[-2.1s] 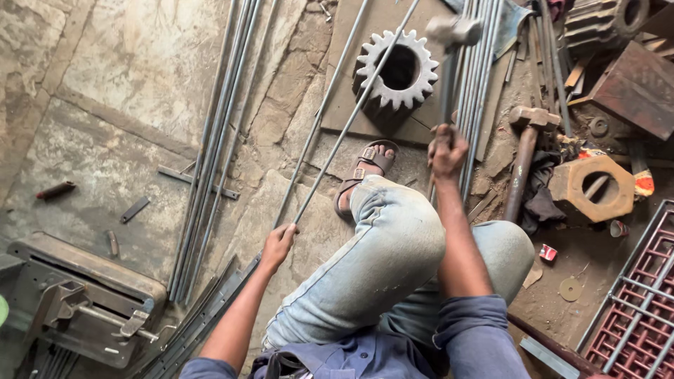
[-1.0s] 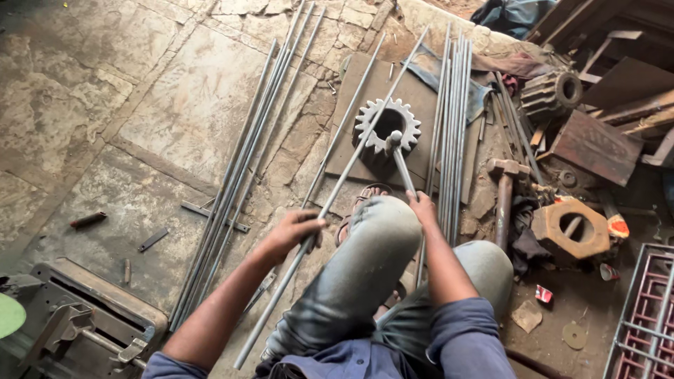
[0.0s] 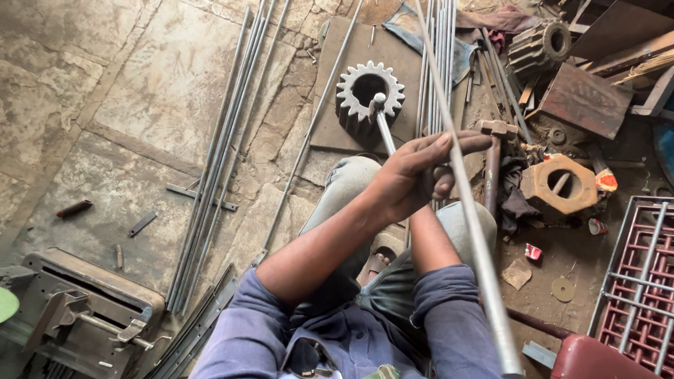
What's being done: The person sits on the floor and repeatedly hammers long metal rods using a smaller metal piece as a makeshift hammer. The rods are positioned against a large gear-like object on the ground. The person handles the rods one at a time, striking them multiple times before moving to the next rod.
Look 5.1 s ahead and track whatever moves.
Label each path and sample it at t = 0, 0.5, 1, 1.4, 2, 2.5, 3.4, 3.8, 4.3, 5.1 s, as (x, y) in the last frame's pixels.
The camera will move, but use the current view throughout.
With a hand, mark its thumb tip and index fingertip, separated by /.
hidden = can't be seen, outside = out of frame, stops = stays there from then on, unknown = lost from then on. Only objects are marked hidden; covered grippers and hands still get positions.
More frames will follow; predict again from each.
small metal-handled hammer: (385, 132) (384, 133) (392, 137) (408, 103) (389, 109) (381, 152) (382, 174) (376, 138) (377, 138) (393, 97)
long thin metal rod: (453, 142) (462, 120) (329, 150) (337, 146) (331, 164) (345, 124) (435, 46) (457, 43) (446, 44) (367, 102)
left hand: (443, 136)/(474, 134) (443, 108)/(467, 133) (292, 208)/(290, 225) (268, 278)/(262, 297) (247, 312)/(237, 337) (300, 217)/(298, 206) (431, 40)/(454, 37) (433, 16)/(452, 32) (419, 25)/(444, 36) (338, 157)/(333, 160)
right hand: (388, 159)/(390, 167) (389, 160)/(390, 172) (393, 158)/(394, 173) (404, 134)/(399, 147) (385, 131)/(392, 141) (383, 171)/(392, 176) (380, 165)/(386, 169) (380, 170)/(386, 172) (379, 172)/(383, 176) (386, 123)/(390, 136)

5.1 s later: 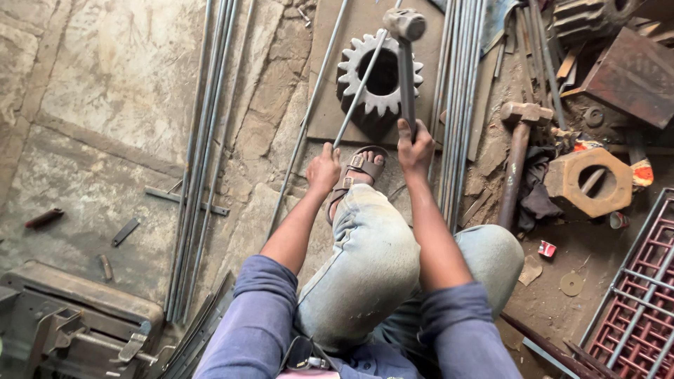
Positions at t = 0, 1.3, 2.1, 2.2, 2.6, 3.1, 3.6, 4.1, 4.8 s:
small metal-handled hammer: (406, 74) (400, 177) (402, 172) (402, 171) (403, 169) (403, 169) (403, 169) (401, 173) (434, 165)
long thin metal rod: (371, 65) outside (464, 138) (464, 140) (462, 128) (472, 102) (472, 102) (472, 102) hidden
left hand: (337, 152)/(330, 154) (339, 126)/(325, 133) (546, 297)/(511, 259) (543, 282)/(513, 244) (566, 252)/(535, 209) (341, 112)/(344, 118) (239, 157)/(236, 161) (277, 240)/(264, 231) (211, 250)/(196, 242)
right hand: (400, 126)/(402, 138) (411, 152)/(424, 147) (444, 261)/(452, 252) (436, 289)/(440, 282) (467, 281)/(466, 275) (549, 180)/(552, 169) (383, 190)/(385, 185) (382, 207)/(386, 202) (439, 182)/(440, 172)

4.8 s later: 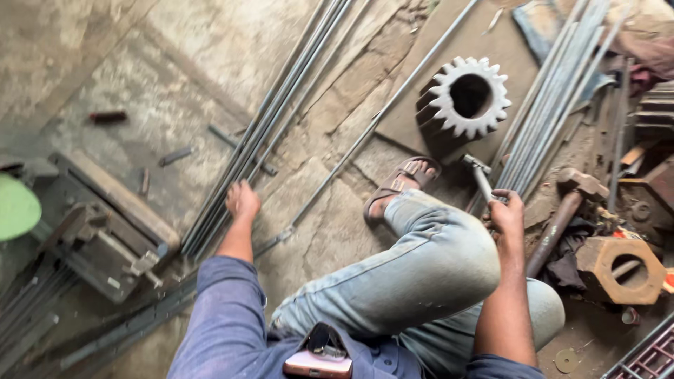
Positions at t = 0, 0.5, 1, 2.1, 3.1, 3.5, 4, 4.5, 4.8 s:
small metal-handled hammer: (484, 187) (486, 189) (484, 188) (482, 187) (477, 192) (476, 195) (475, 192) (472, 192) (460, 190)
long thin metal rod: (295, 114) (328, 81) (343, 82) (502, 86) (618, 80) (646, 84) (651, 72) (495, 87) (472, 118)
left hand: (255, 188)/(244, 176) (253, 186)/(248, 183) (276, 187)/(272, 204) (364, 184)/(363, 186) (622, 109)/(642, 102) (671, 94)/outside outside (434, 149)/(427, 158) (355, 208)/(352, 207)
right hand: (490, 201)/(493, 192) (494, 200)/(498, 197) (493, 199)/(496, 196) (491, 199)/(493, 196) (488, 204)/(489, 200) (484, 204)/(486, 201) (483, 207)/(483, 203) (476, 205)/(480, 199) (458, 191)/(451, 195)

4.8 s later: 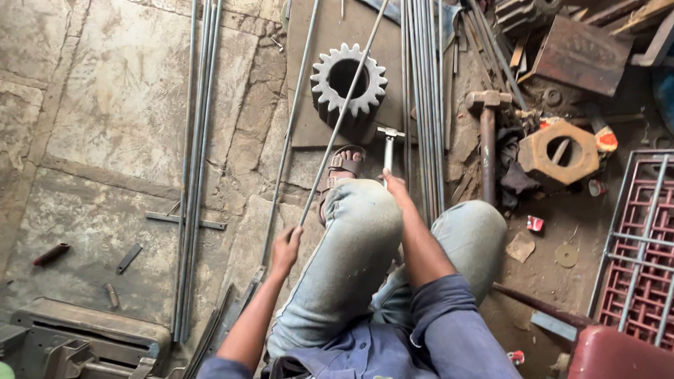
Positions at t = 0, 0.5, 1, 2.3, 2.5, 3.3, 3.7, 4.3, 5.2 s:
small metal-handled hammer: (389, 158) (421, 77) (389, 107) (377, 152) (379, 157) (375, 137) (384, 139) (412, 74) (370, 138)
long thin metal rod: (349, 97) (332, 150) (329, 138) outside outside (360, 37) (356, 79) (336, 133) (341, 55)
left hand: (299, 228)/(299, 228) (260, 318)/(256, 313) (256, 320)/(249, 316) (412, 8)/(426, 23) outside/(444, 3) (336, 131)/(340, 145) (315, 193)/(313, 195) (276, 298)/(273, 299) (319, 170)/(322, 171)
right hand: (382, 162)/(379, 168) (409, 125)/(410, 112) (393, 139)/(403, 134) (375, 169)/(389, 161) (374, 171)/(388, 164) (378, 167)/(390, 160) (384, 164)/(387, 180) (404, 121)/(394, 130) (377, 161)/(386, 171)

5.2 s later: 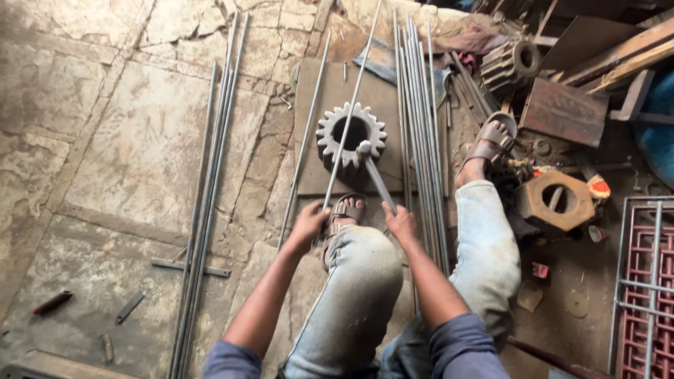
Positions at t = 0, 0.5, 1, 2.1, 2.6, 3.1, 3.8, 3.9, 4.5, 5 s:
small metal-handled hammer: (377, 181) (382, 188) (383, 193) (395, 130) (379, 121) (377, 121) (388, 180) (389, 179) (386, 166) (391, 181)
long thin metal rod: (351, 111) (420, 59) (429, 48) (353, 118) (352, 121) (342, 153) (344, 155) (361, 156) (417, 142) (341, 156)
left hand: (329, 211)/(332, 212) (420, 99)/(436, 89) (424, 58)/(441, 72) (331, 190)/(330, 194) (332, 192)/(329, 196) (311, 256)/(312, 282) (319, 245)/(322, 258) (344, 223)/(351, 237) (410, 165)/(431, 183) (294, 295)/(294, 308)
right hand: (383, 203)/(392, 212) (382, 203)/(389, 212) (382, 202)/(387, 213) (399, 169)/(394, 181) (386, 153)/(383, 171) (378, 159)/(379, 164) (383, 207)/(396, 211) (385, 206)/(395, 211) (385, 215)/(396, 216) (389, 218)/(399, 214)

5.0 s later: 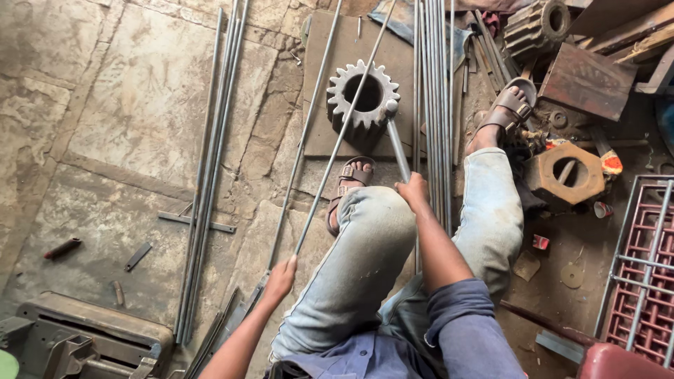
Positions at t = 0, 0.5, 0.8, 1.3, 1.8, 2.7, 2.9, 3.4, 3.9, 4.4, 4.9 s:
small metal-handled hammer: (399, 145) (400, 144) (410, 114) (392, 86) (410, 155) (411, 151) (410, 151) (409, 153) (408, 157) (401, 193) (404, 140)
long thin metal rod: (349, 116) (368, 88) (370, 72) (363, 87) (369, 69) outside outside (383, 49) (493, 98) (514, 112) (542, 92)
left hand: (295, 255)/(294, 268) (324, 188)/(321, 196) (335, 158)/(333, 159) (315, 199)/(314, 201) (311, 198)/(305, 197) unknown
right hand: (395, 184)/(405, 181) (396, 183)/(404, 181) (398, 158)/(405, 161) (394, 124)/(404, 120) (398, 177)/(405, 178) (396, 180)/(403, 182) (395, 180)/(402, 183) (396, 182)/(401, 183) (394, 178)/(398, 181) (394, 173)/(399, 172) (391, 174)/(399, 171)

